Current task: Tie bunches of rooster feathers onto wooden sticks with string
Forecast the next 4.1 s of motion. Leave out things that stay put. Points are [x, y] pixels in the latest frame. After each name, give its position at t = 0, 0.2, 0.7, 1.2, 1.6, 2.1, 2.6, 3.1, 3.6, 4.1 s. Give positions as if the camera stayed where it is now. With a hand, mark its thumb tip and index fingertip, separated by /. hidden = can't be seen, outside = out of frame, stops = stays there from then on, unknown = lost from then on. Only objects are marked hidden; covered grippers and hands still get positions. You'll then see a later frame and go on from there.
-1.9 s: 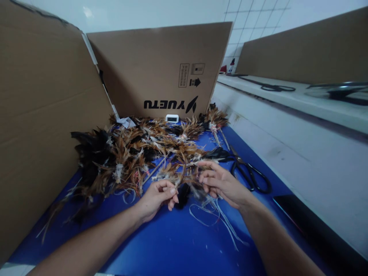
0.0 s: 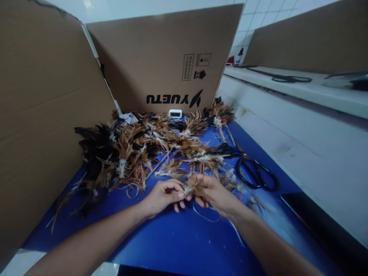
small bunch of brown rooster feathers: [191, 186] [189, 186] [190, 186] [192, 188] [191, 183] [179, 170] [180, 172] [182, 173] [184, 176] [187, 180]
left hand: [185, 195]/[184, 199] [185, 192]/[183, 197] [185, 192]/[183, 197] [186, 195]/[184, 200] [185, 192]/[185, 198] [176, 180]/[177, 185] [178, 184]/[178, 188] [179, 185]/[178, 189] [180, 185]/[179, 189] [182, 187]/[180, 191]
right hand: [188, 188]/[190, 189] [188, 193]/[188, 192] [187, 194]/[187, 192] [188, 193]/[190, 194] [192, 183]/[196, 183] [198, 175]/[201, 178] [197, 176]/[201, 179] [199, 175]/[205, 179] [197, 176]/[199, 177] [190, 181]/[194, 184]

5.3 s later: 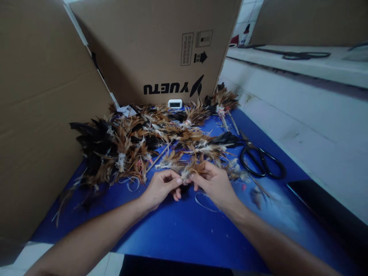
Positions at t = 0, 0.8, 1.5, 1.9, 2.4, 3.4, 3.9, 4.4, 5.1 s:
right hand: [189, 173]/[192, 172] [188, 175]/[193, 175] [185, 180]/[186, 176] [184, 185]/[184, 182] [204, 163]/[202, 159] [206, 163]/[205, 167] [222, 149]/[223, 152] [219, 148]/[220, 151] [201, 169]/[192, 164]

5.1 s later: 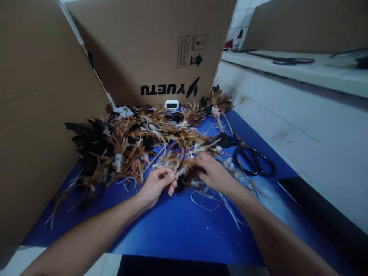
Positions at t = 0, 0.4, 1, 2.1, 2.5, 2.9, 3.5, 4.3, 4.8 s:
right hand: [197, 169]/[188, 164] [201, 156]/[200, 156] [214, 154]/[211, 151] [211, 159]/[214, 154] [215, 154]/[215, 151] [204, 162]/[198, 159] [225, 144]/[226, 141] [199, 164]/[198, 163] [201, 164]/[193, 160]

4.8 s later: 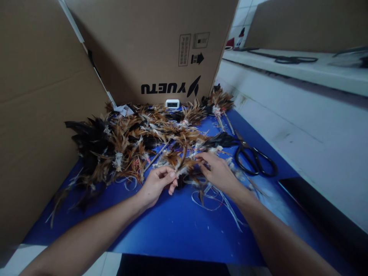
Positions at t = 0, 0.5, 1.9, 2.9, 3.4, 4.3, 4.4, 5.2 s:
small bunch of brown rooster feathers: [183, 166] [184, 167] [179, 164] [188, 173] [184, 167] stops
left hand: [177, 173]/[176, 179] [177, 174]/[177, 180] [175, 171]/[174, 175] [181, 181]/[180, 185] [178, 176]/[179, 182] stops
right hand: [202, 164]/[194, 159] [196, 165]/[192, 163] [199, 163]/[205, 158] [194, 164]/[199, 161] [194, 171]/[187, 167] [197, 167]/[191, 168] [201, 162]/[196, 161] [187, 175]/[186, 174]

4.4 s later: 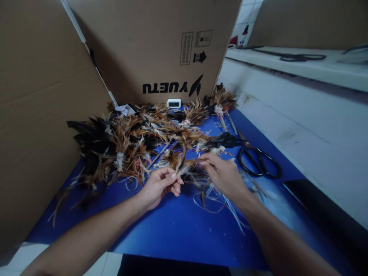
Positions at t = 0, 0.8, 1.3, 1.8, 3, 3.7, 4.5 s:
small bunch of brown rooster feathers: [183, 166] [184, 168] [183, 168] [184, 168] [183, 170] [188, 172] [189, 169]
left hand: [178, 175]/[177, 181] [179, 174]/[178, 180] [180, 174]/[179, 181] [180, 174]/[179, 181] [177, 175]/[177, 181] [182, 182]/[180, 190] [183, 182]/[183, 187]
right hand: [203, 162]/[198, 161] [189, 176]/[187, 175] [187, 174]/[185, 176] [188, 174]/[186, 176] [181, 181]/[181, 180] [181, 182]/[185, 185] [183, 180]/[185, 181]

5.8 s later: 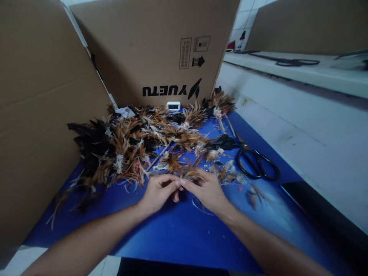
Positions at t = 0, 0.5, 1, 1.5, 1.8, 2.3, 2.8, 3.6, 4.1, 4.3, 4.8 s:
small bunch of brown rooster feathers: [187, 172] [180, 167] stops
tuft of black feathers: [224, 143] [224, 143] [224, 143] [231, 148] [244, 153] [261, 134] hidden hidden hidden hidden hidden
left hand: [181, 181]/[182, 189] [177, 177]/[179, 184] stops
right hand: [181, 181]/[182, 181] [205, 154]/[200, 150] [205, 157]/[202, 154] [207, 153]/[205, 153] [212, 152]/[207, 148] [220, 149]/[216, 149] [232, 147]/[226, 145] [226, 151]/[226, 148] [229, 150]/[230, 150] [217, 153]/[214, 148] [213, 152]/[210, 152]

